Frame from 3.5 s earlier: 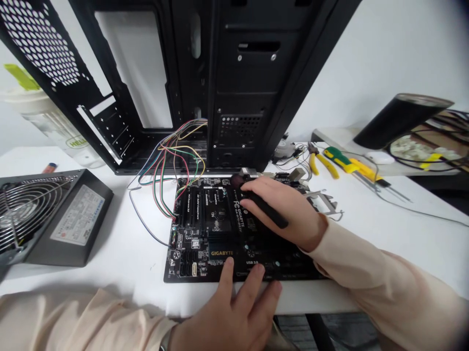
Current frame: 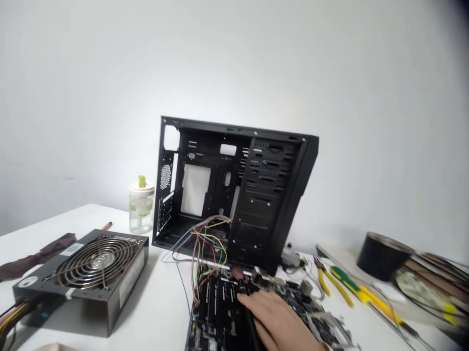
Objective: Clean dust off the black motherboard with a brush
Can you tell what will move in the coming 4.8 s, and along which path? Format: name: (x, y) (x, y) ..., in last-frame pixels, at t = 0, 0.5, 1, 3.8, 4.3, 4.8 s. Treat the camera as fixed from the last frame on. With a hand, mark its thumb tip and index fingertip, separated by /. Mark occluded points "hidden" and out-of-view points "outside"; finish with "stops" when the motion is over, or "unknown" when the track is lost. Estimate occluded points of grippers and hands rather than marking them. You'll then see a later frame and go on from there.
black-handled dusting brush: (248, 314) (239, 280) hidden hidden hidden hidden
right hand: (263, 314)/(236, 300) (253, 306)/(233, 304) (241, 297)/(226, 293) (206, 260)/(203, 266) (205, 259)/(200, 262) (205, 260)/(200, 262)

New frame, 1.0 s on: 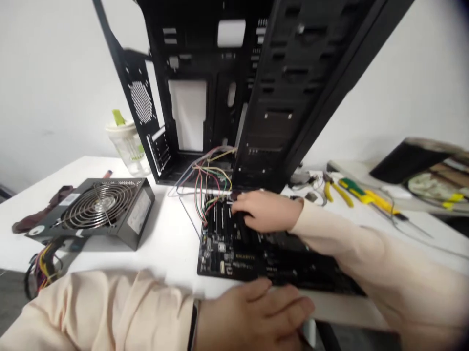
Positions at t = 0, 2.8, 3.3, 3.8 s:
right hand: (246, 219)/(231, 217) (210, 194)/(208, 199) (210, 194)/(204, 197) (209, 195)/(205, 197)

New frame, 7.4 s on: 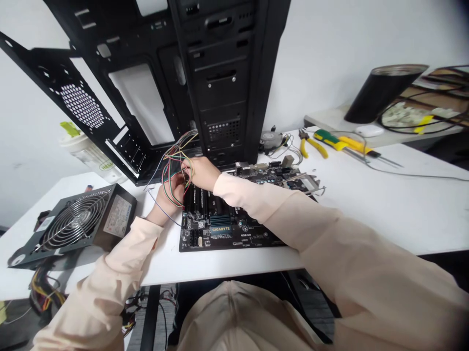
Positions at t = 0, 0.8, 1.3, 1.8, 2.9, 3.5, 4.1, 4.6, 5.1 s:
bundle of multicolored case wires: (173, 166) (175, 158) (174, 155) stops
left hand: (193, 182)/(190, 176) (185, 182)/(185, 196) (195, 179)/(203, 171) (183, 170)/(188, 170) (179, 176)/(191, 175) (186, 173)/(195, 162) (187, 173)/(192, 173) stops
right hand: (187, 170)/(181, 172) (197, 166)/(194, 170) (200, 171)/(190, 158) (193, 168)/(186, 170) (199, 197)/(191, 189) (200, 188)/(185, 177) (222, 183)/(208, 186) (219, 192)/(212, 197) unknown

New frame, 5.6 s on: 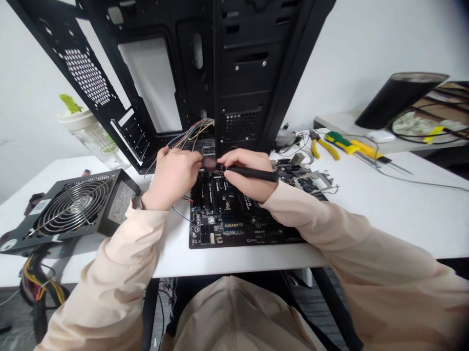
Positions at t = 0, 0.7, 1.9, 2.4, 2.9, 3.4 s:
black-handled dusting brush: (240, 171) (234, 171) (232, 177) (234, 176) (230, 181) (237, 169)
left hand: (197, 163)/(201, 167) (195, 162)/(199, 168) (197, 162)/(199, 166) (197, 161)/(198, 166) (196, 161)/(198, 167) (195, 155)/(198, 152)
right hand: (228, 171)/(228, 173) (222, 171)/(220, 173) (221, 176)/(215, 175) (221, 176)/(215, 175) (221, 176)/(214, 176) (228, 167)/(221, 165)

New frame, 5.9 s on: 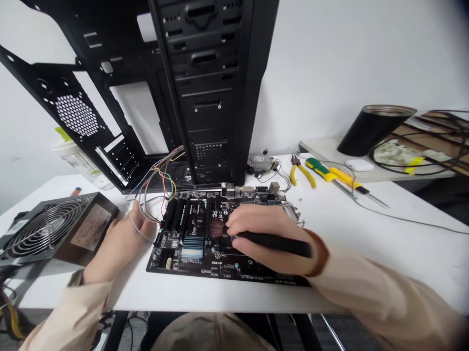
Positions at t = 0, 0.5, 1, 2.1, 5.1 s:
black-handled dusting brush: (260, 239) (200, 199) (185, 188) (206, 208) (281, 187)
right hand: (237, 237)/(236, 245) (193, 200)/(184, 203) (178, 197)/(176, 202) (193, 211)/(192, 217) (264, 189)/(260, 190)

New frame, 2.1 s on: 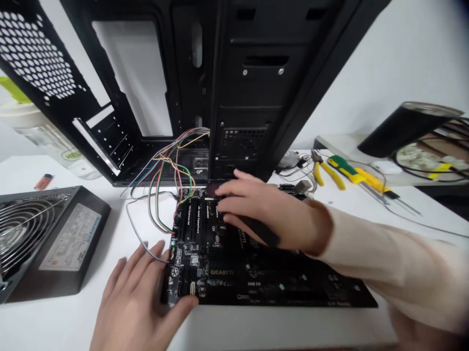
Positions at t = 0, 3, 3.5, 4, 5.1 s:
black-handled dusting brush: (245, 218) (339, 192) (334, 191) (402, 199) (353, 211)
right hand: (228, 222)/(223, 228) (314, 193)/(306, 193) (319, 194)/(315, 195) (354, 189)/(348, 188) (295, 218)/(297, 209)

